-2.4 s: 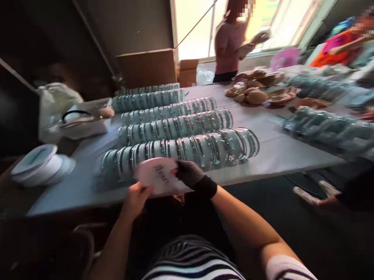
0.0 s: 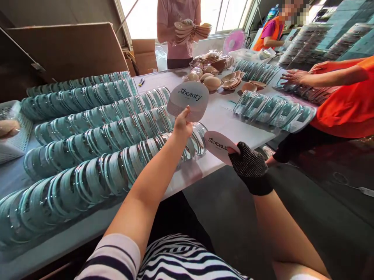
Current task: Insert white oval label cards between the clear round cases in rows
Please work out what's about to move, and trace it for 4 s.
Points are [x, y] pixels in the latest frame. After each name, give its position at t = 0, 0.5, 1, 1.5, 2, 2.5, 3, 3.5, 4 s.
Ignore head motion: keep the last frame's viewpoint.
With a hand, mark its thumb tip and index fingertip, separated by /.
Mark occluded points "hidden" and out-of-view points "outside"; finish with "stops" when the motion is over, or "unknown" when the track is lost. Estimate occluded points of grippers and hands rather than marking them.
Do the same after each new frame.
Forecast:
stack of white oval label cards: [188, 101] [190, 103] [192, 103] [178, 110] [169, 109] [169, 113] [169, 112] [166, 122] [143, 112]
white oval label card: hidden hidden hidden [190, 103] [207, 156] [194, 145] hidden hidden hidden
white oval label card: hidden hidden hidden hidden hidden hidden hidden [174, 110] [200, 163]
left hand: [190, 107]/[189, 101] [189, 108]/[187, 102] [193, 109]/[188, 101] [187, 121]/[184, 115] [171, 115]/[165, 109] [170, 117]/[165, 112] [172, 117]/[166, 111] [174, 128]/[171, 123] [147, 120]/[140, 113]
right hand: [228, 147]/[231, 148] [209, 141]/[209, 142] [206, 143]/[202, 147] [199, 113]/[203, 101] [216, 160]/[219, 160] [200, 143]/[201, 143] [191, 152]/[186, 152] [191, 116]/[197, 100] [207, 168]/[212, 160]

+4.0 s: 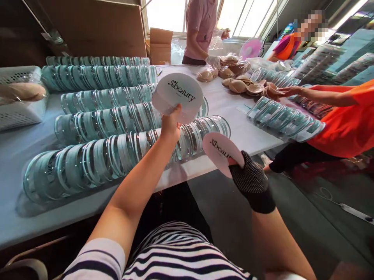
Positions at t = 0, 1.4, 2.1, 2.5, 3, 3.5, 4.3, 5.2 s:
stack of white oval label cards: [178, 98] [175, 106] [163, 106] [153, 105] [153, 105] [154, 105] [154, 102] [141, 112]
white oval label card: hidden hidden [209, 89] [197, 155] [184, 145] hidden hidden hidden
left hand: [181, 106]/[174, 99] [180, 110]/[169, 102] [169, 114]/[165, 108] [158, 110]/[151, 102] [157, 110]/[151, 103] [158, 110]/[151, 102] [161, 110]/[156, 104] [155, 123]/[151, 120]
right hand: [231, 158]/[234, 153] [192, 143]/[198, 150] [210, 111]/[219, 101] [202, 155]/[205, 148] [191, 143]/[191, 146] [185, 145]/[186, 145] [192, 111]/[191, 100] [176, 114]/[182, 105]

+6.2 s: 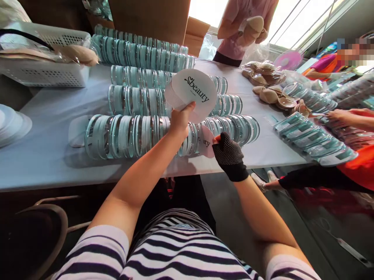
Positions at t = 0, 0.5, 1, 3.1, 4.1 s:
stack of white oval label cards: [191, 95] [191, 95] [194, 93] hidden [149, 122]
left hand: [195, 101]/[187, 94] [195, 102]/[187, 94] [199, 104]/[193, 100] unknown
right hand: [214, 139]/[214, 140] [204, 148]/[201, 148] unknown

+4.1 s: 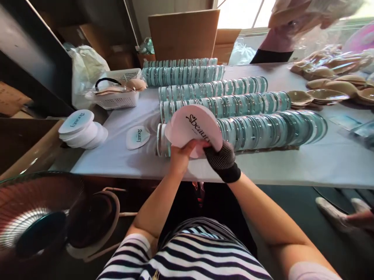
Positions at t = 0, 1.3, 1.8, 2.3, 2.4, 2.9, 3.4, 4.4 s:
stack of white oval label cards: [182, 131] [200, 104] [200, 105] [200, 105] [200, 105] [200, 105] [198, 100] [175, 102]
white oval label card: [200, 127] [220, 141] [217, 140] hidden hidden hidden hidden hidden
left hand: [195, 140]/[188, 134] [202, 108]/[194, 103] [201, 108]/[195, 102] [201, 108]/[194, 102] [201, 108]/[193, 103] [202, 111]/[197, 105] [197, 111]/[192, 104] [175, 105]/[167, 99]
right hand: [209, 141]/[207, 132] [224, 149]/[226, 141] [223, 141]/[224, 140] [214, 150]/[213, 152] [213, 148]/[209, 149] [220, 111]/[225, 93] [227, 129]/[225, 119] [226, 168]/[227, 157]

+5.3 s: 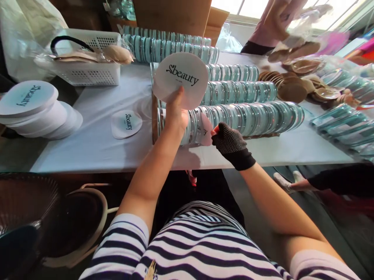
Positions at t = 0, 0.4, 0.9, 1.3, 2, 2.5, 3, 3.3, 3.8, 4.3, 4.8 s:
stack of white oval label cards: [181, 81] [179, 80] [181, 81] [187, 79] [155, 73] [156, 77] [160, 78] [159, 77] [161, 75] [147, 83] [138, 78]
white oval label card: hidden hidden hidden hidden [208, 142] [191, 132] [187, 134] [184, 135] hidden hidden hidden
white oval label card: hidden hidden hidden hidden hidden hidden hidden hidden hidden [166, 84] [185, 150]
left hand: [181, 87]/[169, 78] [178, 87]/[170, 79] [179, 88]/[171, 80] [187, 90]/[180, 79] [157, 80]/[153, 71] [162, 82]/[158, 75] [164, 80]/[158, 72] [160, 78]/[156, 73] [165, 84]/[159, 76] [166, 97]/[157, 91] [142, 85]/[140, 79]
right hand: [213, 131]/[213, 132] [205, 134]/[204, 136] [198, 121]/[200, 127] unknown

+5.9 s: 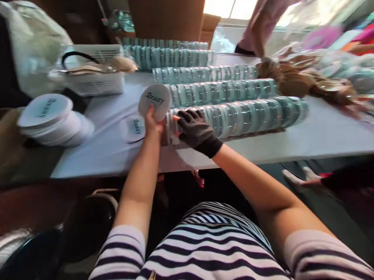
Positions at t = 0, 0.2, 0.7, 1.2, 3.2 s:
stack of white oval label cards: [140, 106] [135, 110] [137, 127] [136, 128] hidden
row of clear round cases: [238, 119] [238, 119] [238, 119] [244, 114] [298, 140]
right hand: [176, 133]/[174, 119] [176, 132]/[174, 116] [175, 134]/[175, 117] [174, 133]/[171, 117] outside

